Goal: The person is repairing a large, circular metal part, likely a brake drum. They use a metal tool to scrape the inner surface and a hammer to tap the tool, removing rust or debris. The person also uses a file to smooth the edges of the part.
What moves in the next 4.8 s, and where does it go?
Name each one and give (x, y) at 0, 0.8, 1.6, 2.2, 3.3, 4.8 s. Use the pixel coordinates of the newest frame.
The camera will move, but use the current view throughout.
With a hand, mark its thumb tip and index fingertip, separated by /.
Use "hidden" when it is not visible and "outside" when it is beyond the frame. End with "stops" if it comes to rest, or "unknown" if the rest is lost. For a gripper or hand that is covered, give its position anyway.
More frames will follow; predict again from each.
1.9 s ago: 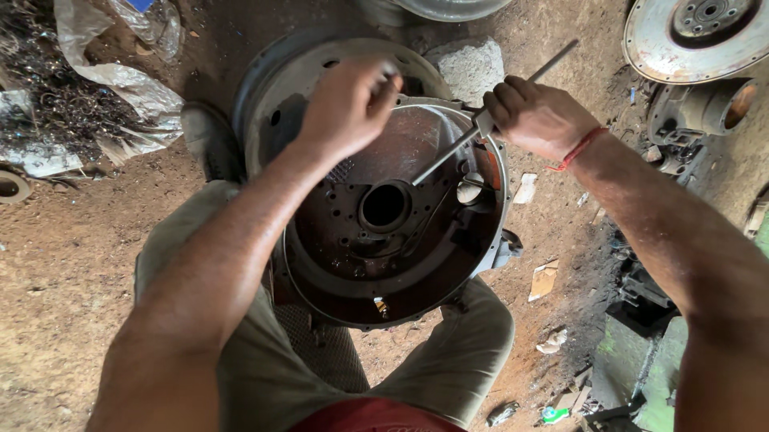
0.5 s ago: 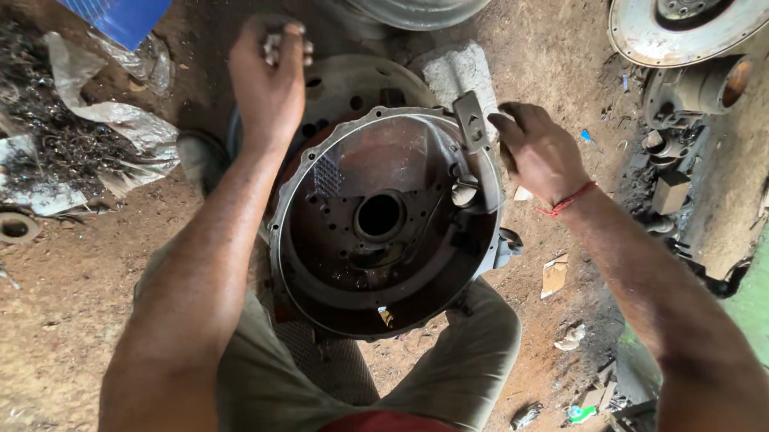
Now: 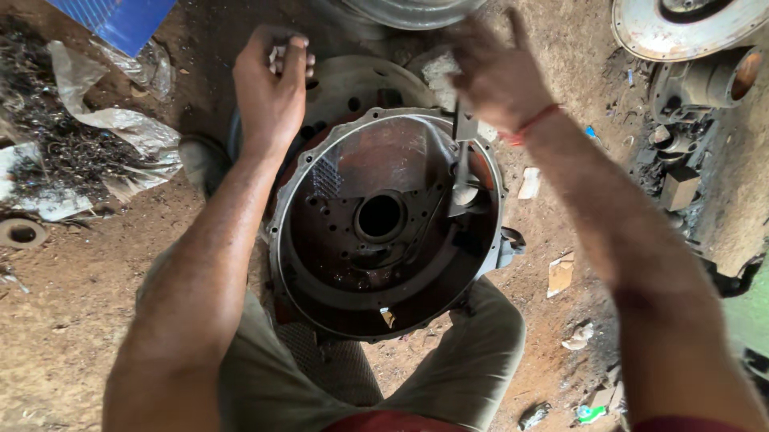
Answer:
metal tap wrench with two rod handles: (465, 118) (429, 100) (448, 114) (449, 122) (460, 133) (457, 133)
left hand: (297, 38)/(300, 44) (358, 93)/(354, 95) (333, 93)/(345, 94) (400, 159)/(400, 130) (360, 110)/(367, 106) (365, 91)/(364, 92)
right hand: (473, 110)/(462, 107) (425, 123)/(427, 117) (399, 141)/(400, 115) (428, 176)/(430, 163) (450, 165)/(464, 177) (474, 137)/(459, 103)

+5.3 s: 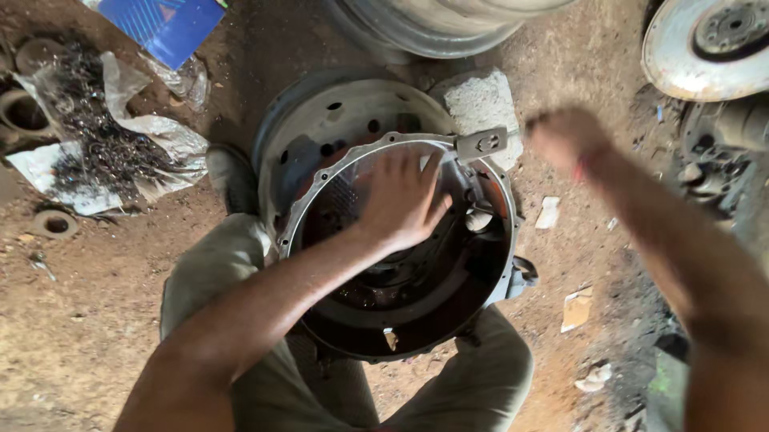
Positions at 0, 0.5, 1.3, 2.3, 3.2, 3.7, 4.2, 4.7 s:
metal tap wrench with two rod handles: (482, 144) (481, 164) (475, 145) (471, 142) (476, 158) (482, 142) (457, 142) (474, 135)
left hand: (441, 198)/(430, 150) (473, 235)/(460, 194) (445, 94)/(425, 94) (459, 72)/(436, 69) (483, 200)/(481, 210) (477, 184)/(464, 172) (409, 49)/(389, 37) (435, 41)/(404, 32)
right hand: (534, 148)/(537, 148) (523, 145)/(503, 115) (515, 152)/(521, 161) (496, 176)/(506, 180) (514, 117)/(477, 92) (532, 146)/(523, 117) (500, 198)/(493, 196) (517, 184)/(516, 196)

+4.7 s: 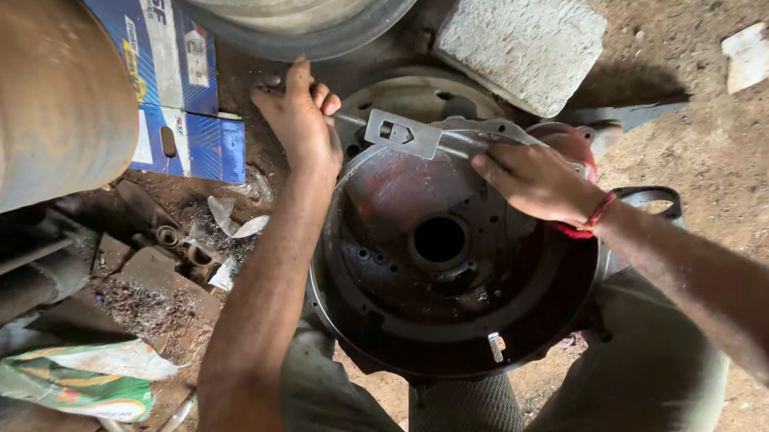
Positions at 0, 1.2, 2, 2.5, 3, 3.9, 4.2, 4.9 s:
metal tap wrench with two rod handles: (402, 133) (412, 123) (475, 103) (463, 131) (466, 114) (440, 139) (436, 134) (457, 139)
left hand: (307, 66)/(283, 74) (373, 116)/(333, 101) (392, 97)/(368, 103) (449, 312)/(457, 301) (249, 179)/(254, 176) (229, 156)/(234, 160) (240, 155)/(246, 157) (251, 158)/(273, 159)
right hand: (479, 163)/(496, 173) (527, 156)/(518, 147) (586, 117)/(567, 101) (399, 174)/(409, 171) (482, 113)/(507, 109) (430, 114)/(445, 114) (412, 179)/(429, 163) (473, 157)/(457, 131)

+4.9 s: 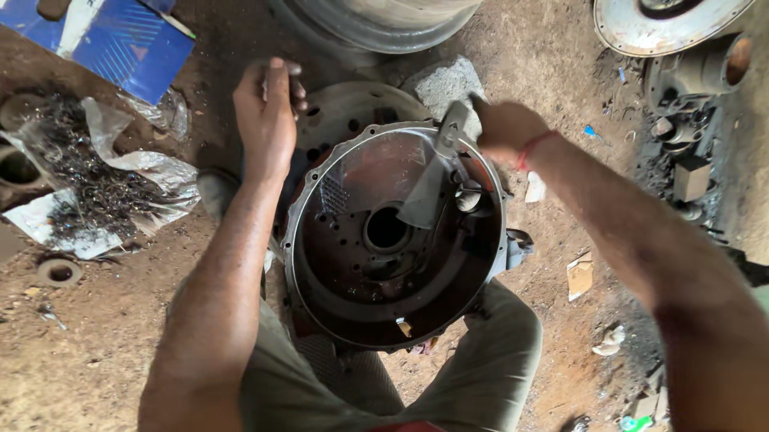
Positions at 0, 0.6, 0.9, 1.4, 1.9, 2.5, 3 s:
metal tap wrench with two rod handles: (451, 128) (458, 125) (456, 115) (448, 126) (453, 123) (449, 138) (451, 112)
left hand: (277, 63)/(294, 76) (251, 55)/(292, 74) (272, 66)/(309, 91) (286, 75)/(315, 98) (286, 76)/(313, 98) (284, 86)/(312, 108) (308, 85)/(357, 113)
right hand: (463, 145)/(448, 123) (488, 162)/(495, 160) (472, 159)/(455, 157) (481, 151)/(482, 150) (481, 146)/(446, 113) (495, 163)/(503, 162) (486, 106)/(470, 127)

